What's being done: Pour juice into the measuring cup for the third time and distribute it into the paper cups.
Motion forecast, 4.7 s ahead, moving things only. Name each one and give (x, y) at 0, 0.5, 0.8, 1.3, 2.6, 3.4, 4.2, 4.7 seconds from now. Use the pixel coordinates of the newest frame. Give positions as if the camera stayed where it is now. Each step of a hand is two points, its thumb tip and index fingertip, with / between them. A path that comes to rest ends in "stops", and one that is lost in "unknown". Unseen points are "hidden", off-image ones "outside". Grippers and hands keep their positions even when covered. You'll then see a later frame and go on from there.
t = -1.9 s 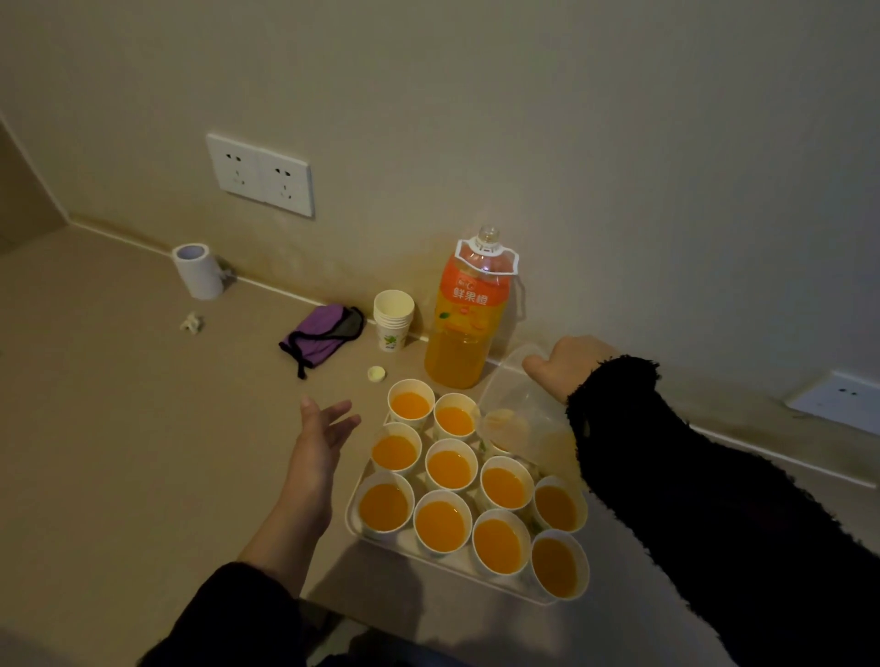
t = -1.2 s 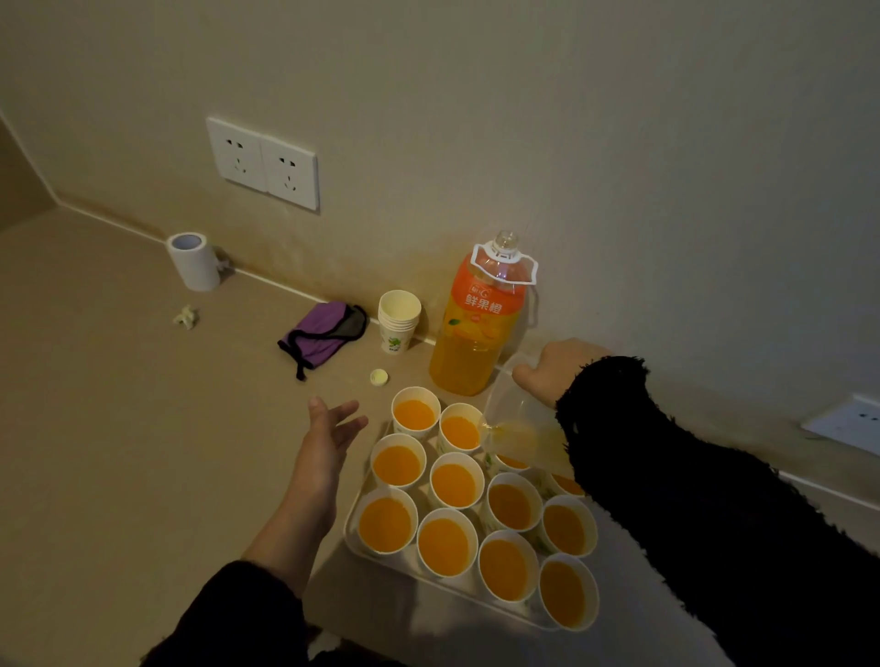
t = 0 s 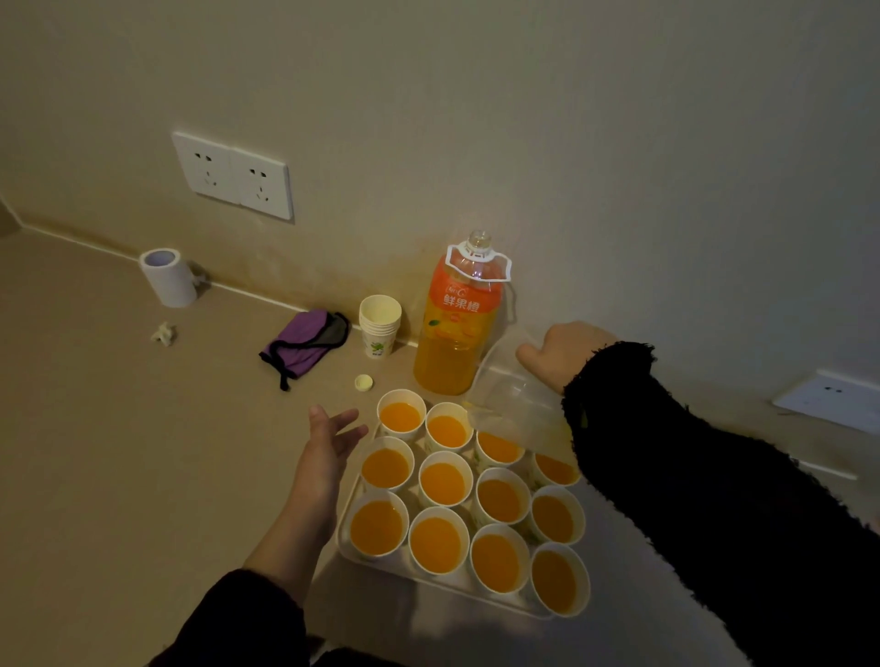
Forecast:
clear plastic measuring jug: (520, 399) (507, 407) (505, 407) (504, 409) (533, 393) (526, 457) (511, 463) (511, 461)
left hand: (315, 404)/(362, 408) (303, 404)/(353, 408) (308, 399)/(356, 404) (312, 397)/(359, 402) (329, 395)/(371, 401) (319, 414)/(366, 417) (296, 435)/(345, 433) (289, 437)/(340, 435)
right hand: (515, 337)/(549, 367) (489, 352)/(523, 376) (485, 351)/(520, 375) (477, 356)/(514, 373) (543, 331)/(580, 365) (492, 392)/(541, 419) (472, 404)/(524, 418) (474, 394)/(523, 411)

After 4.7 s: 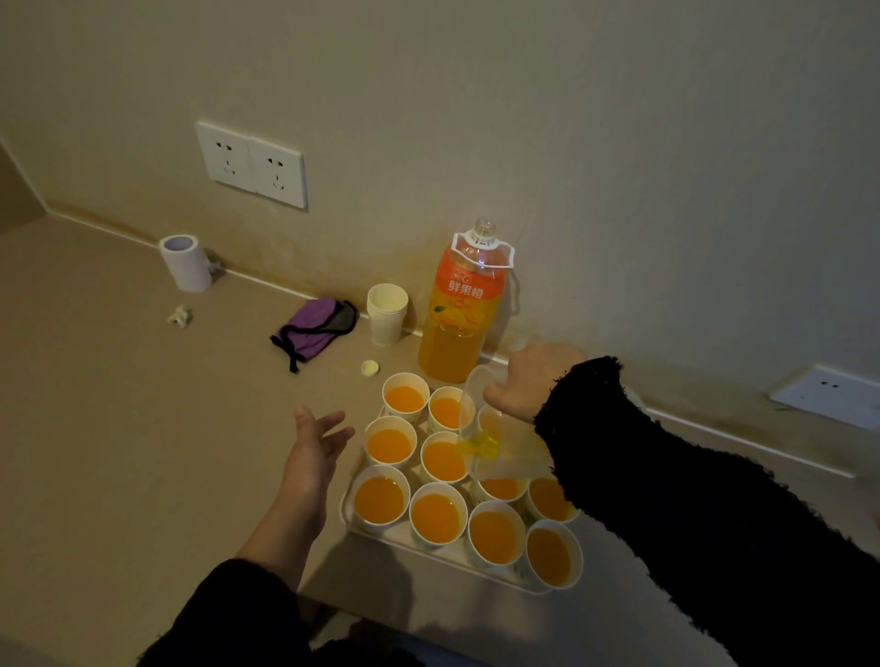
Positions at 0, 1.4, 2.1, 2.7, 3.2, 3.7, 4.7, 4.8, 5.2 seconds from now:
clear plastic measuring jug: (509, 433) (582, 452) (569, 457) (566, 459) (557, 460) (568, 452) (563, 506) (557, 506) (541, 505)
left hand: (299, 407)/(347, 410) (327, 409)/(369, 417) (336, 406)/(375, 416) (339, 401)/(379, 412) (342, 389)/(383, 403) (352, 367)/(395, 385) (368, 387)/(409, 404) stops
right hand: (475, 370)/(522, 386) (560, 394)/(601, 412) (539, 401)/(583, 417) (534, 404)/(576, 412) (520, 408)/(564, 418) (567, 402)/(596, 411) (532, 447)/(580, 453) (528, 448)/(573, 452) (510, 447)/(554, 446)

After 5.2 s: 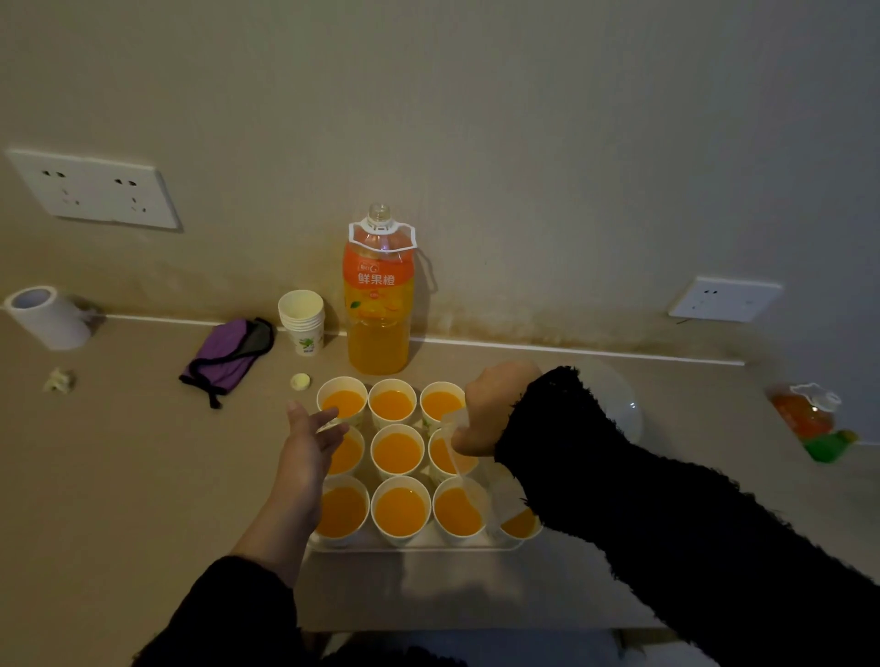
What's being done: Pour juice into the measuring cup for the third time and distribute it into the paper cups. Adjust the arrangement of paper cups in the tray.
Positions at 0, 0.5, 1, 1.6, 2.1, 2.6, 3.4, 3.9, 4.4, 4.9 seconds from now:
clear plastic measuring jug: (492, 470) (511, 455) (550, 389) (515, 289) (486, 324) (480, 320) stops
left hand: (291, 402)/(342, 408) (299, 376)/(351, 387) (321, 343)/(374, 351) (312, 327)/(372, 326) (289, 343)/(351, 342) (278, 345)/(341, 349) (274, 356)/(315, 370) (355, 391)/(333, 365) (369, 415)/(347, 366) (382, 415)/(376, 356)
right hand: (453, 424)/(492, 412) (489, 405)/(533, 404) (563, 336)/(597, 344) (560, 259)/(557, 292) (524, 297)/(523, 327) (523, 285)/(516, 323) (506, 328)/(525, 311) (440, 406)/(451, 371) (432, 419)/(433, 386) (425, 424)/(432, 377)

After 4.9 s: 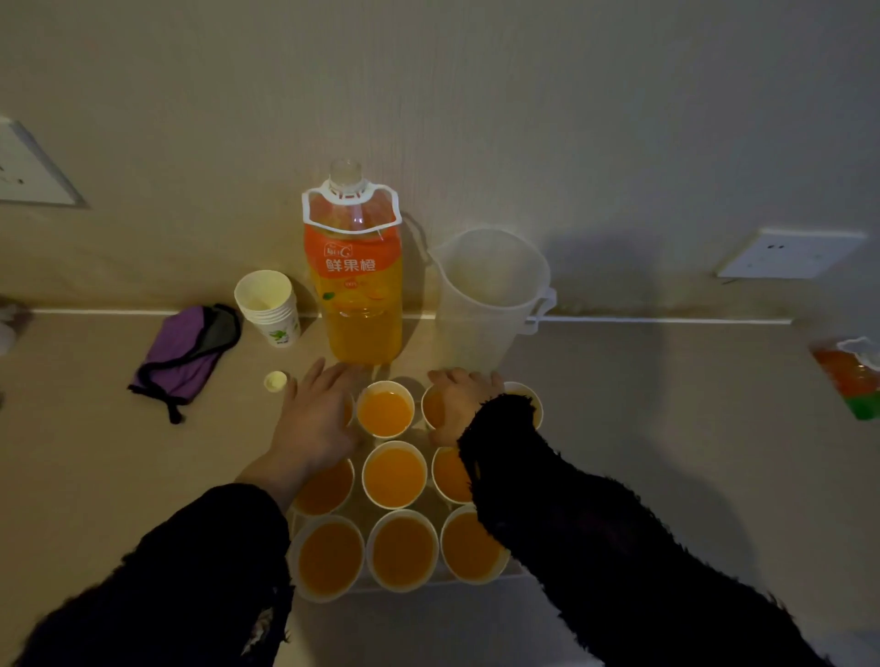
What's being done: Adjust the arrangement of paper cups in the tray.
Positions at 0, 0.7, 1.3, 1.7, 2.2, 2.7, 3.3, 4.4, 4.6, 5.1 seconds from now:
white paper cup: (338, 408) (319, 411) stops
white paper cup: (525, 403) (509, 411) stops
left hand: (373, 429)/(361, 354) (395, 436)/(404, 369) (395, 438)/(399, 367) (368, 414)/(377, 342) (424, 491)/(375, 416) (428, 483)/(389, 434) (426, 485)/(389, 432) (495, 610)/(453, 510) (498, 620)/(456, 516) (493, 621)/(447, 514)
right hand: (426, 434)/(432, 373) (489, 381)/(500, 352) (488, 385)/(501, 353) (503, 410)/(518, 372) (436, 482)/(475, 414) (428, 485)/(466, 419) (427, 486)/(464, 416) (501, 562)/(529, 509) (500, 554)/(525, 513) (505, 548)/(533, 494)

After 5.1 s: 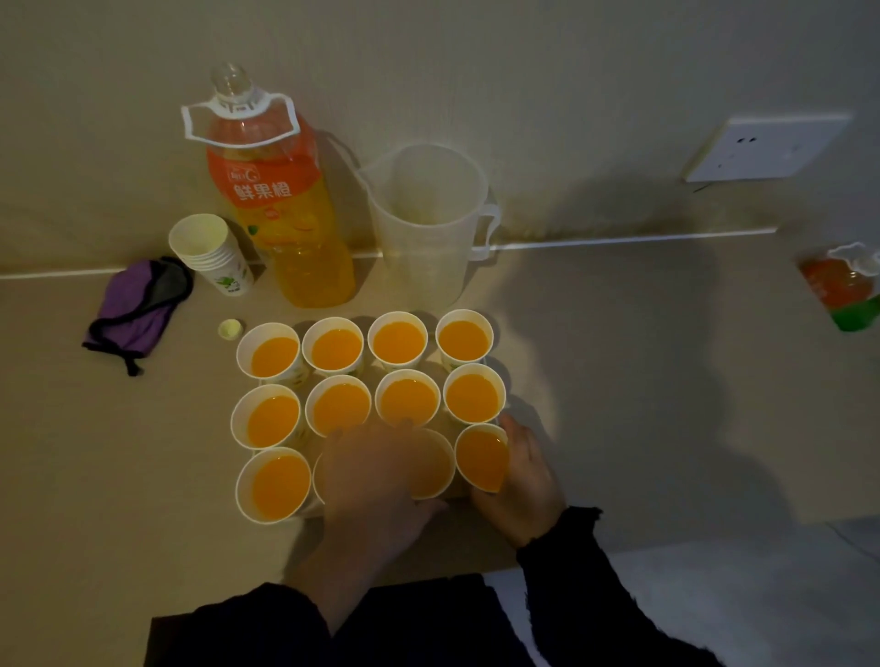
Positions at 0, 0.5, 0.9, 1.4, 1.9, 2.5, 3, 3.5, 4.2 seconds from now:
left hand: (441, 532)/(396, 440) (423, 512)/(399, 430) (418, 520)/(399, 429) (423, 528)/(385, 431) (402, 526)/(355, 434) (396, 495)/(338, 426) (390, 492)/(333, 425) (387, 495)/(329, 426) (305, 516)/(232, 446)
right hand: (454, 467)/(486, 417) (460, 472)/(494, 402) (436, 487)/(495, 401) (450, 409)/(494, 354) (436, 413)/(486, 364) (434, 362)/(455, 312) (436, 356)/(451, 306) (428, 342)/(458, 280) (300, 516)/(357, 417)

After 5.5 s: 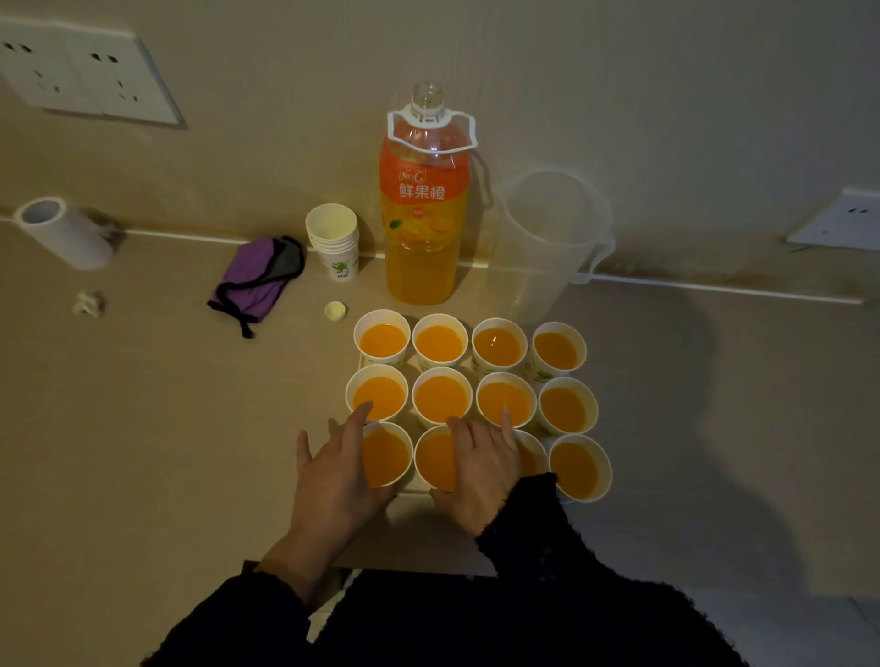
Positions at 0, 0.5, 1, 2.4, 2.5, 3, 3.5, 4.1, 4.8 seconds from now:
left hand: (414, 467)/(361, 390) (419, 480)/(359, 396) (391, 404)/(343, 377) (457, 309)/(429, 292) (459, 306)/(433, 289) (420, 312)/(413, 313) (311, 341)/(322, 355) (344, 379)/(342, 390) (344, 378)/(340, 395)
right hand: (425, 517)/(453, 432) (423, 521)/(455, 432) (442, 465)/(484, 407) (591, 350)/(585, 375) (588, 344)/(592, 375) (576, 345)/(577, 357) (596, 382)/(597, 392) (602, 391)/(593, 403) (592, 395)/(591, 404)

